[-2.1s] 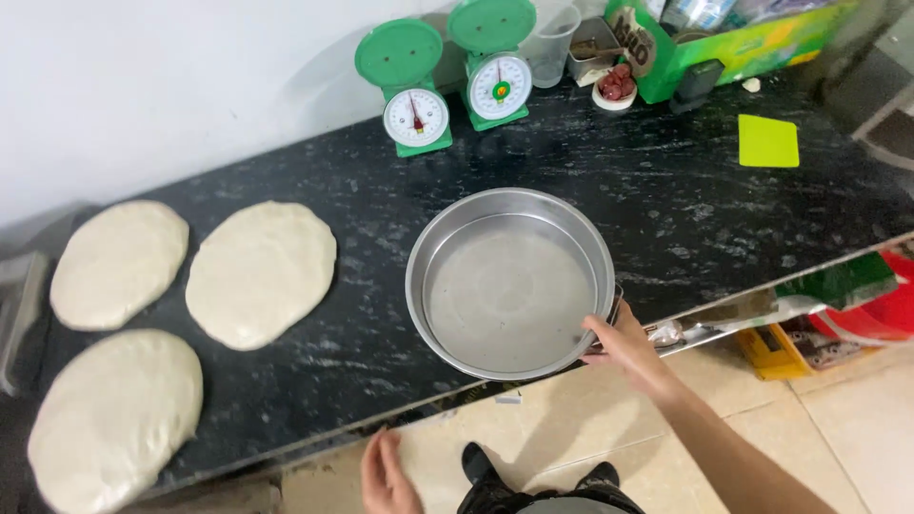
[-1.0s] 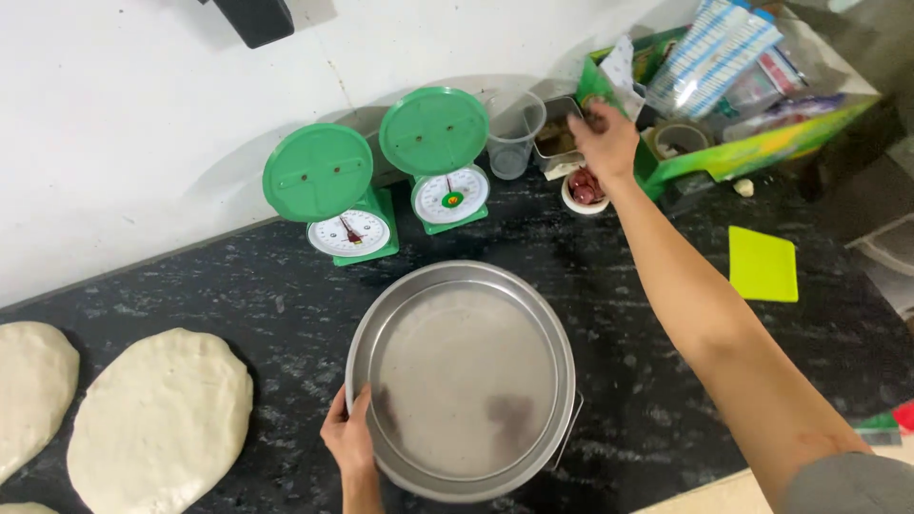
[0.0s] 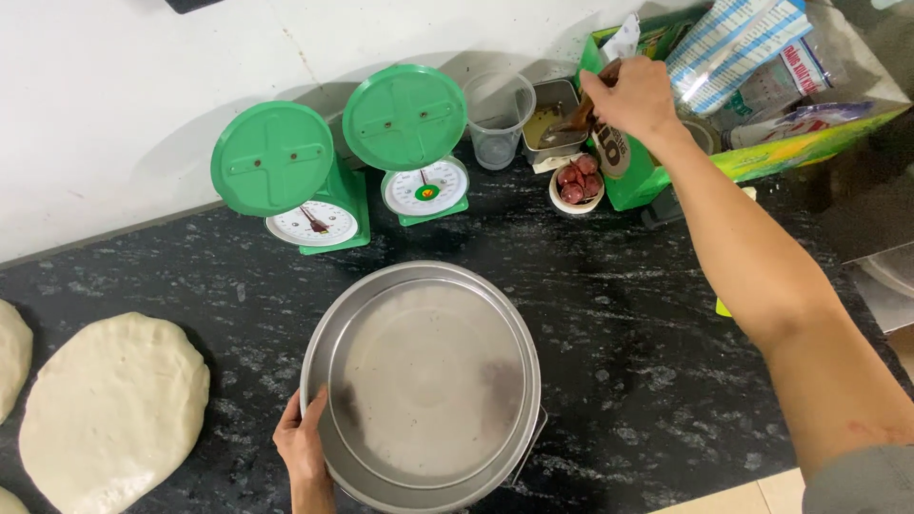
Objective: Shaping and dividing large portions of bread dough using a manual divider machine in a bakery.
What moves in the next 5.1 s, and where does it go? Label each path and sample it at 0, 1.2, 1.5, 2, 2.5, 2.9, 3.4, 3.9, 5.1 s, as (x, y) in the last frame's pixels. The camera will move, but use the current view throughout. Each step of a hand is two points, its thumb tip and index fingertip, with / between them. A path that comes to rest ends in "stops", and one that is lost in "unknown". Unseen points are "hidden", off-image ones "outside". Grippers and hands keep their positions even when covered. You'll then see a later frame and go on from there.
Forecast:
round metal pan: (421, 387) (356, 434) (317, 472) (295, 477) (286, 473) (282, 478) (318, 450) (262, 509) outside
wooden pastry brush: (586, 106) (520, 295) (383, 381) (420, 454) (452, 338) (365, 398) (447, 436) (403, 312) (94, 314)
left hand: (321, 391)/(315, 383) (330, 383)/(324, 368) (321, 381)/(321, 367) (317, 382)/(320, 367) (314, 382)/(318, 369) (313, 383)/(317, 370) (323, 378)/(320, 365) (294, 430)/(288, 415) outside
right hand: (584, 77)/(599, 98) (525, 304)/(524, 286) (369, 386)/(371, 378) (389, 467)/(403, 456) (435, 371)/(444, 355) (339, 400)/(364, 409) (420, 444)/(431, 436) (389, 303)/(392, 306) (47, 331)/(81, 321)

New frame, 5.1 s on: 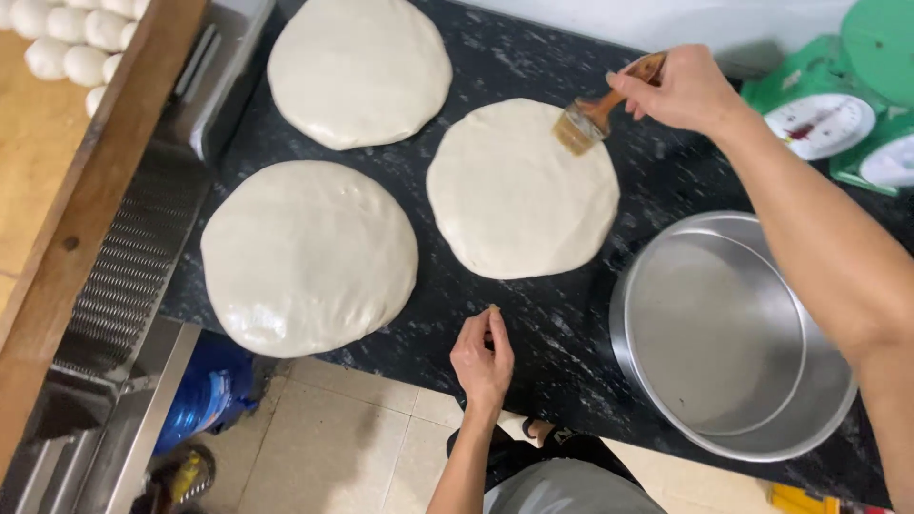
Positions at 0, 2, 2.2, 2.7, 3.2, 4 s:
large round of dough: (358, 69) (358, 69) (358, 69) (358, 69) (382, 104) (369, 92)
left hand: (496, 312)/(495, 308) (188, 205)/(183, 194) (215, 144)/(204, 124) (321, 40)/(299, 21) (342, 17)/(324, 30) (321, 52)/(329, 32)
right hand: (606, 96)/(611, 103) (663, 156)/(664, 125) (497, 120)/(502, 98) (397, 31)/(418, 22) (370, 2)/(388, 11) (389, 55)/(390, 54)

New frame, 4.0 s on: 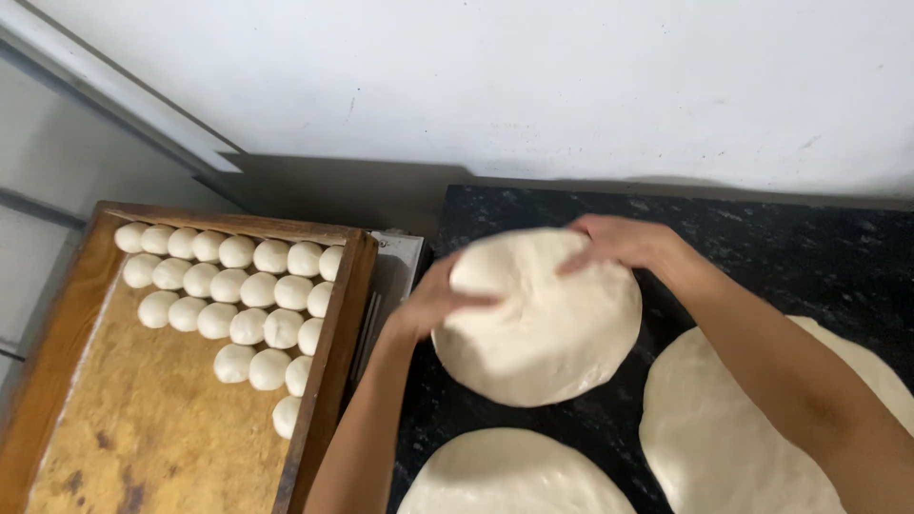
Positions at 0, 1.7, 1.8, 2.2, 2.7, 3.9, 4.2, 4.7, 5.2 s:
large round of dough: (536, 314) outside outside outside outside outside stops
lime green dough scraper: hidden outside outside outside outside outside outside (630, 243) (503, 364)
right hand: (561, 279)/(546, 257) outside outside unknown

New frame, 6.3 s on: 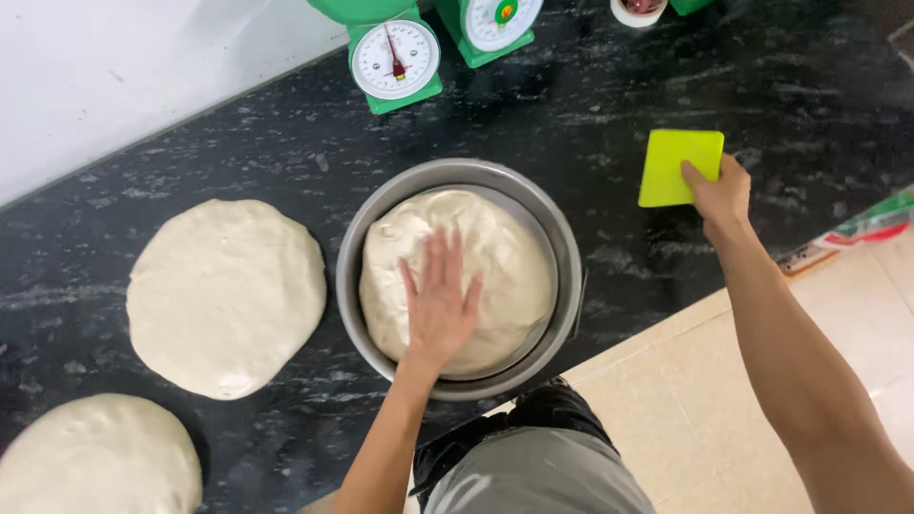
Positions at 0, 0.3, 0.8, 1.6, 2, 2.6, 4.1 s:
lime green dough scraper: (680, 167) (703, 151) stops
left hand: (484, 277)/(458, 232) (466, 263)/(447, 223) (459, 258)/(430, 212) (437, 245)/(428, 210) (370, 211)/(390, 188) (470, 300)/(456, 263) (420, 193)/(461, 187)
right hand: (687, 162)/(696, 152) (608, 161)/(616, 142) (458, 227)/(474, 211) (445, 256)/(428, 204) (444, 191)/(429, 163) (465, 197)/(447, 169) (545, 226)/(563, 185)

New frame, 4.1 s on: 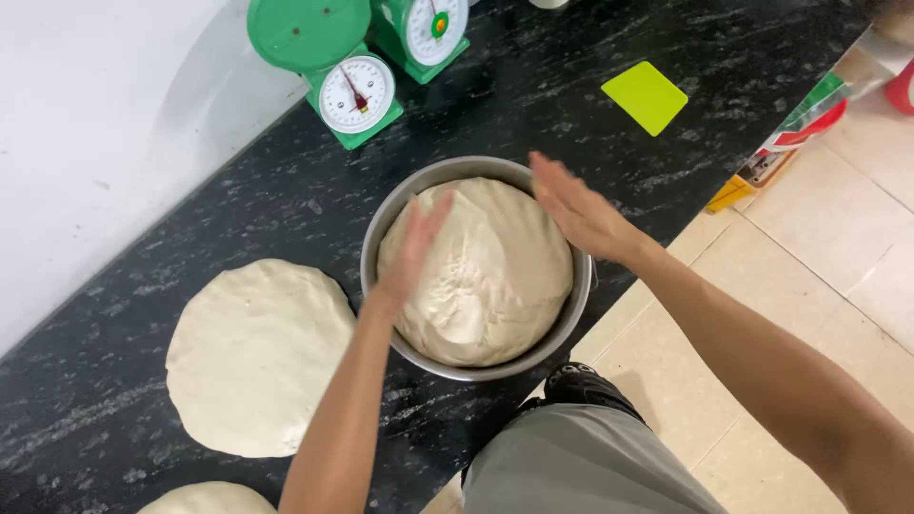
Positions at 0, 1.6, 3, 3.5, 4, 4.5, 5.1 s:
round metal pan: (477, 268) (477, 268) (504, 262) (504, 259) (504, 259) (504, 259) (508, 250)
large round of dough: (476, 271) (497, 273) (501, 263) (501, 262) (504, 260) (503, 268) (507, 254)
left hand: (417, 204)/(448, 190) (469, 210)/(465, 185) (498, 264)/(474, 232) (499, 222)/(478, 187) (492, 226)/(488, 190) (497, 213)/(497, 179) (538, 215)/(522, 178)
right hand: (536, 196)/(538, 159) (496, 192)/(487, 175) (567, 188)/(569, 168) (486, 193)/(477, 163) (503, 221)/(501, 185) (508, 212)/(516, 177) (578, 183)/(580, 162)

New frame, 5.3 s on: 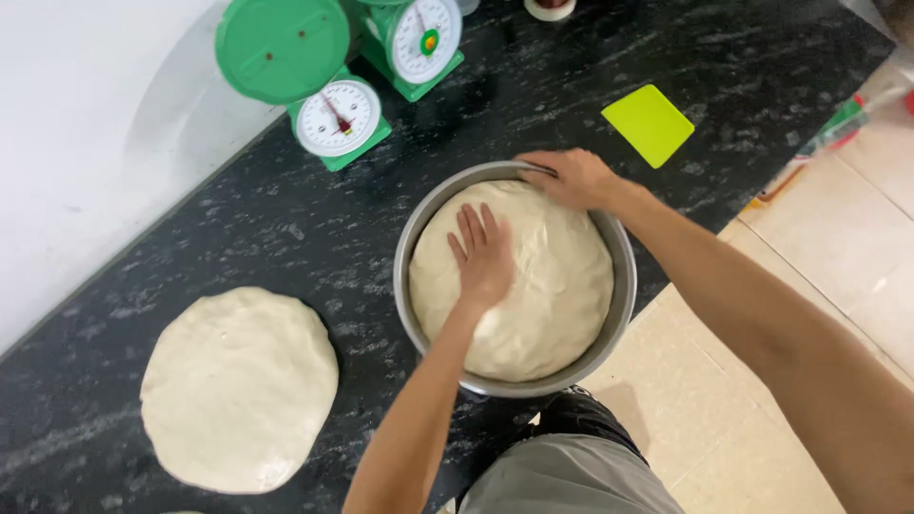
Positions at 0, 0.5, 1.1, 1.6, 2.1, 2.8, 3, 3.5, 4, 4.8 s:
round metal pan: (514, 278) (523, 271) (523, 271) (523, 271) (524, 258) (524, 269) (526, 273) (524, 261) (512, 248) (540, 260)
large round of dough: (511, 280) (519, 276) (516, 273) (519, 270) (519, 262) (520, 274) (521, 273) (525, 266) (515, 256) (543, 268)
left hand: (509, 233)/(484, 204) (501, 243)/(498, 198) (457, 224)/(449, 197) (452, 280)/(428, 268) (421, 347)/(420, 312) (444, 373)/(430, 345) (469, 374)/(434, 356) (536, 372)/(491, 391) (370, 346)/(351, 325) (497, 260)/(454, 244)
right hand: (531, 175)/(524, 153) (507, 242)/(518, 191) (513, 226)/(511, 184) (472, 247)/(458, 201) (454, 279)/(429, 250) (486, 348)/(449, 320) (500, 316)/(470, 271) (478, 182)/(456, 148) (581, 195)/(580, 181) (556, 209)/(535, 165)

